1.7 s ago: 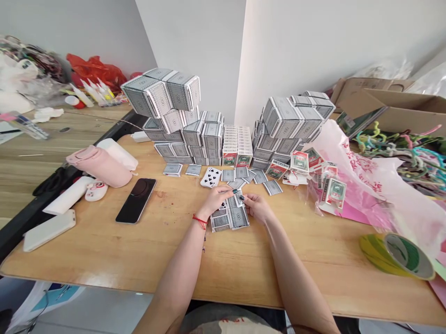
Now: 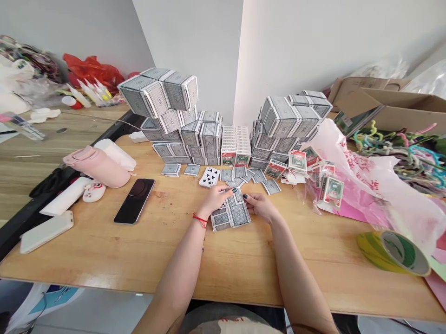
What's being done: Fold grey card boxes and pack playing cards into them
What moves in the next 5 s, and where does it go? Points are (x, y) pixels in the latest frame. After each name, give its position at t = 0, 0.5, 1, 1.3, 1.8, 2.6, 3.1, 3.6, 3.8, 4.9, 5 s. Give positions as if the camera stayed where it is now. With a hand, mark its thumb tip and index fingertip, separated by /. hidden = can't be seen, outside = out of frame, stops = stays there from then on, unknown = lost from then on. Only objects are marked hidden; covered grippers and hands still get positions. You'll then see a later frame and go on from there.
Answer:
interlocked grey card assembly: (231, 211) (229, 211) (230, 213) (228, 215) (230, 202) (232, 199) (230, 189) (237, 188) (241, 176) (242, 141) (241, 141)
left hand: (235, 191)/(236, 193) (233, 193)/(235, 195) (237, 196)/(237, 199) (237, 196)/(238, 199) (225, 189)/(232, 184) (232, 190)/(233, 176) (224, 182)/(222, 174) (218, 180)/(225, 178) (216, 177)/(225, 178) (229, 181)/(232, 186) (229, 182)/(232, 186)
right hand: (244, 198)/(242, 202) (237, 204)/(245, 205) (240, 193)/(243, 200) (240, 193)/(244, 201) (245, 191)/(244, 194) (244, 190)/(241, 187) (242, 193)/(241, 185) (251, 190)/(250, 188) (247, 191)/(250, 188) (237, 154)/(242, 160) (238, 155)/(241, 159)

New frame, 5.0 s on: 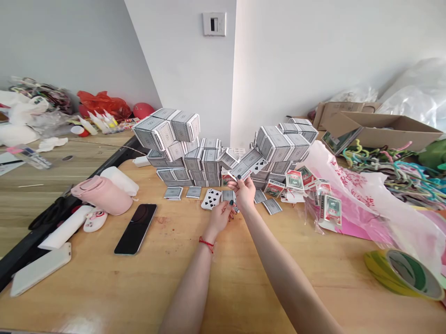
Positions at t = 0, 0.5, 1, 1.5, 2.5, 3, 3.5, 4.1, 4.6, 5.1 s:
interlocked grey card assembly: (241, 164) (238, 165) (241, 154) stops
flat grey-backed playing card: (211, 199) (211, 199) (211, 199) (211, 199) (211, 199) (214, 198) (214, 199) (214, 196) (230, 200) (236, 203)
folded grey playing card: hidden hidden hidden hidden (237, 204) (237, 204) (237, 204) (244, 200) (250, 198) (251, 200)
left hand: (231, 203)/(235, 207) (235, 207)/(235, 210) (234, 208)/(236, 211) (235, 208)/(236, 211) (219, 203)/(218, 196) (217, 202)/(211, 194) (218, 202)/(213, 194) (215, 204)/(214, 192) (228, 204)/(226, 202) (230, 208)/(241, 200)
right hand: (238, 177)/(242, 181) (237, 180)/(241, 184) (240, 167)/(240, 171) (239, 169)/(236, 171) (244, 206)/(242, 208) (236, 210)/(244, 197) (236, 210)/(244, 200) (246, 205)/(249, 202) (253, 202)/(257, 198) (255, 201)/(256, 200)

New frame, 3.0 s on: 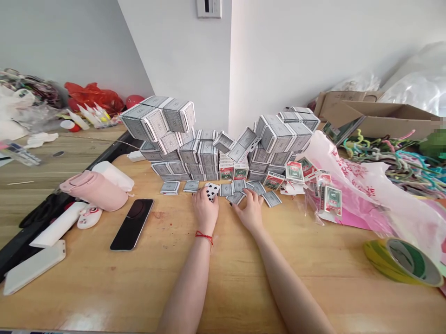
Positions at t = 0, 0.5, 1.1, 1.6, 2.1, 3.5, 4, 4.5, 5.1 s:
flat grey-backed playing card: (212, 191) (212, 192) (212, 189) (228, 193) (234, 196) (233, 202) (232, 202) (231, 199) (229, 194)
folded grey playing card: (236, 198) (236, 198) (243, 193) (249, 191) (250, 192) (249, 201) (246, 202) stops
left hand: (215, 196)/(209, 188) (216, 196)/(211, 188) (213, 197)/(212, 185) (226, 197)/(224, 196) (228, 201)/(240, 193) (225, 206)/(238, 206) (224, 204)/(237, 202) (223, 201)/(235, 196) (230, 200)/(227, 185)
right hand: (235, 203)/(243, 190) (235, 203)/(243, 193) (245, 198)/(248, 195) (252, 195)/(256, 191) (254, 193)/(255, 193) (248, 196)/(245, 193) (245, 198)/(243, 194) (241, 208)/(240, 194) (240, 206)/(242, 192)

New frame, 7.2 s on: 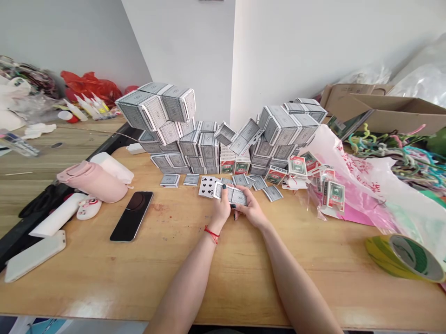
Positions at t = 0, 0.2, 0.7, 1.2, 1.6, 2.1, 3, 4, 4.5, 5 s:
flat grey-backed playing card: (226, 193) (227, 192) (230, 194) (232, 195) (233, 194) (259, 183) (250, 187) (245, 193) stops
folded grey playing card: (238, 197) (239, 195) (239, 197) (240, 198) (241, 197) (267, 190) (259, 190) (253, 194) (253, 196) (251, 197)
folded grey playing card: hidden hidden hidden hidden hidden (225, 184) (223, 186) (226, 190) (227, 191) (230, 194)
left hand: (224, 187)/(230, 187) (229, 188)/(236, 186) (224, 186)/(231, 186) (227, 188)/(234, 186) (227, 189)/(235, 184) (236, 196)/(239, 191) (228, 189)/(225, 181) (228, 186)/(227, 191) (231, 189)/(228, 194) (232, 190)/(231, 195)
right hand: (234, 206)/(236, 188) (236, 201)/(237, 188) (242, 193)/(239, 191) (241, 194)/(239, 192) (242, 193)/(241, 190) (262, 189)/(268, 183) (253, 190)/(255, 183) (250, 194)/(249, 187) (247, 195)/(245, 189) (244, 195)/(243, 189)

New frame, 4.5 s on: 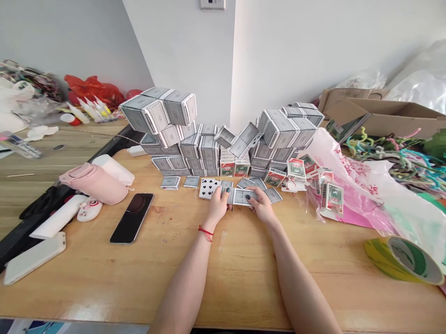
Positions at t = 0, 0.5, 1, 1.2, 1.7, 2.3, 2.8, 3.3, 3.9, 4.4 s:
flat grey-backed playing card: (244, 197) (244, 198) (245, 197) (247, 195) (252, 194) (252, 192) (252, 186) (248, 188) (245, 189) (240, 194)
folded grey playing card: (252, 198) (251, 199) (252, 198) (258, 196) (262, 194) (265, 193) (265, 191) (263, 192) (259, 192) (253, 195)
folded grey playing card: (227, 193) (230, 197) (232, 195) (231, 193) (236, 193) (234, 191) (232, 193) (229, 192) (226, 192) (224, 192)
left hand: (231, 191)/(228, 196) (232, 192)/(231, 197) (230, 190)/(232, 196) (224, 188)/(233, 192) (240, 194)/(238, 193) (238, 192)/(234, 190) (226, 190)/(229, 184) (224, 190)/(228, 184) stops
right hand: (247, 197)/(245, 191) (244, 197)/(243, 192) (250, 192)/(245, 188) (261, 188)/(251, 182) (252, 191)/(256, 186) (262, 191)/(266, 183) (263, 188)/(269, 186) (259, 189)/(264, 186) (256, 189)/(261, 187) (250, 192)/(252, 189)

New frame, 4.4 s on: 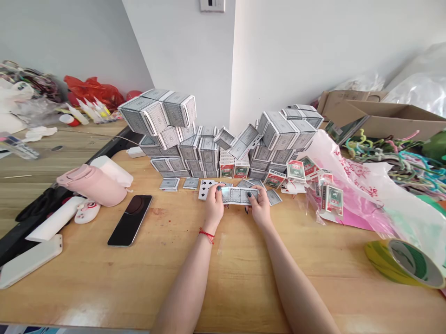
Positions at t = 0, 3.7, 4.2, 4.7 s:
flat grey-backed playing card: (240, 196) (227, 171) (249, 198) (247, 200)
flat grey-backed playing card: hidden (232, 202) (226, 193) (226, 193)
left hand: (221, 190)/(224, 186) (232, 193)/(231, 195) (225, 189)/(225, 193) (224, 189)/(225, 193)
right hand: (249, 194)/(252, 190) (236, 174)/(236, 176) (256, 201)/(257, 200) (254, 202)/(255, 201)

